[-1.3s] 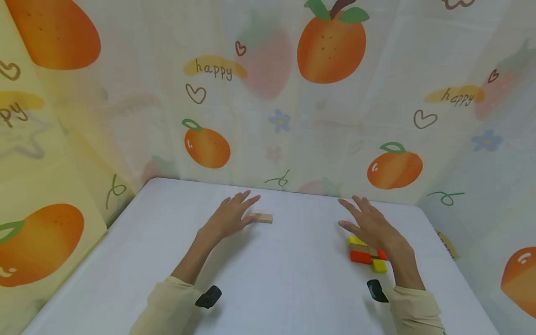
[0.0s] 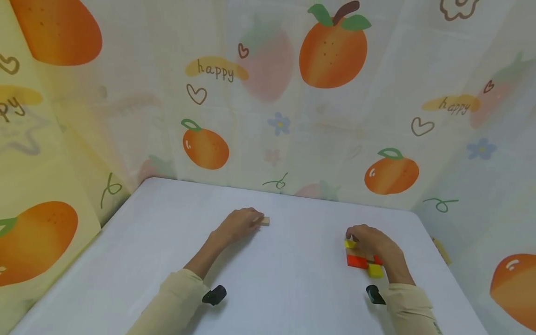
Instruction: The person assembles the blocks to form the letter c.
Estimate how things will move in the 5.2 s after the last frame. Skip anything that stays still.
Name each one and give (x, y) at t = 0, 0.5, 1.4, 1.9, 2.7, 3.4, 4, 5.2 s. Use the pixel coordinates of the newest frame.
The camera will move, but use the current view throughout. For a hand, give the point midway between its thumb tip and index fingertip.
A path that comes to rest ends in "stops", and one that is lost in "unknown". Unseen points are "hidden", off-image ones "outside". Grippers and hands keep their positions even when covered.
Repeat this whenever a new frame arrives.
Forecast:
long plain wooden block: (263, 221) (262, 222) (262, 217) (258, 220) (260, 242) (261, 251) (258, 254) (257, 263)
yellow block: (351, 244) (348, 241) (352, 232) (348, 231) (312, 232) (276, 238) (265, 240) (266, 239)
left hand: (256, 221) (256, 221) (251, 220) (248, 225) (246, 249) (248, 258) (254, 263) (254, 256)
right hand: (344, 246) (344, 241) (346, 235) (341, 234) (304, 233) (271, 239) (261, 241) (265, 239)

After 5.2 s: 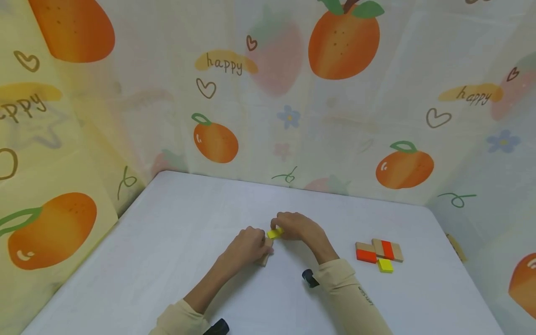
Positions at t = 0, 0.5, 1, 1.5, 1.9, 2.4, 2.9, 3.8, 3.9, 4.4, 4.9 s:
right hand: (273, 232) (273, 232) (275, 231) (288, 229) (313, 229) (335, 227) (354, 237) (355, 244) (355, 245) (354, 243) (352, 241)

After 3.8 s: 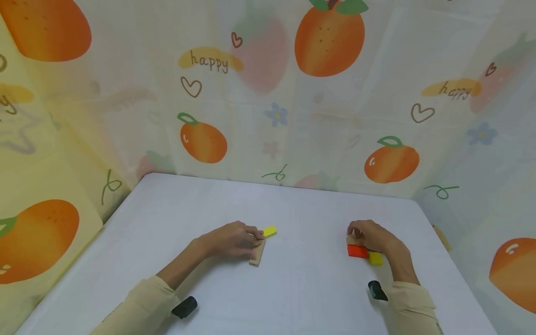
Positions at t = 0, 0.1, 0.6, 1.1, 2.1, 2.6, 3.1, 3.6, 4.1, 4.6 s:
short plain wooden block: (353, 240) (354, 240) (351, 239) (349, 237) (309, 247) (277, 269) (256, 274) stops
right hand: (346, 240) (346, 240) (344, 238) (342, 236) (303, 247) (275, 266) (256, 275) stops

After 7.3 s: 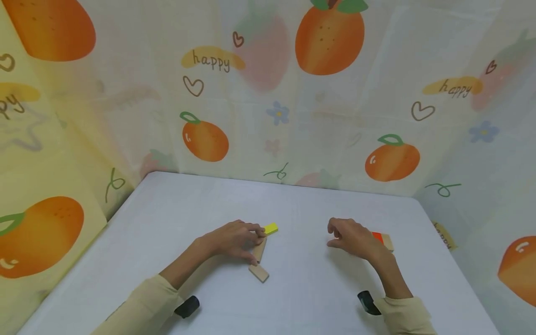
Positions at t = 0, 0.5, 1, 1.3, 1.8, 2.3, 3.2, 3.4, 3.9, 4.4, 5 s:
red block: (357, 248) (357, 248) (355, 247) (355, 248) (356, 248) (355, 248) (341, 240) (334, 237) (317, 232) (300, 231) (287, 227)
right hand: (324, 240) (346, 246) (349, 247) (351, 248) (351, 249) (352, 249) (336, 243) (330, 239) (312, 234) (294, 231) (284, 228)

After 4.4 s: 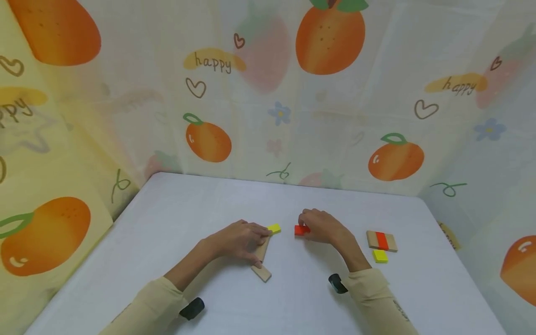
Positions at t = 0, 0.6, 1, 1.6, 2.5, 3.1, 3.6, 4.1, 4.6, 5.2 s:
red block: (301, 231) (289, 226) stops
short plain wooden block: (372, 239) (372, 239) (372, 239) (372, 239) (372, 239) (372, 239) hidden hidden hidden (361, 237)
right hand: (297, 231) (286, 228) (283, 228) (283, 227) (283, 226) (296, 225) (328, 225) (347, 236) (352, 237) (353, 239)

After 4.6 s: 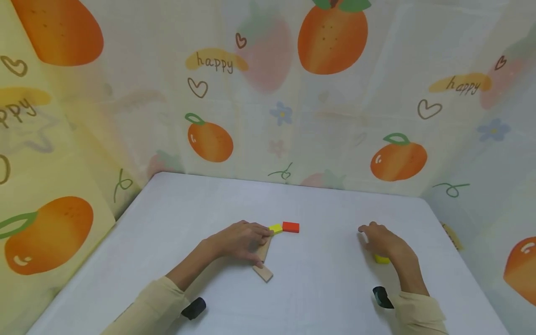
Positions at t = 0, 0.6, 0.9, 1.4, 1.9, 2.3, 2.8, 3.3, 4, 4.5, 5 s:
short plain wooden block: hidden (363, 237) (362, 237) (358, 238) (346, 234) (340, 235) (328, 242) (317, 249) (302, 261) (291, 274) (283, 282)
right hand: (354, 238) (355, 239) (356, 240) (353, 237) (341, 237) (335, 238) (322, 243) (311, 250) (297, 261) (288, 274) (280, 282)

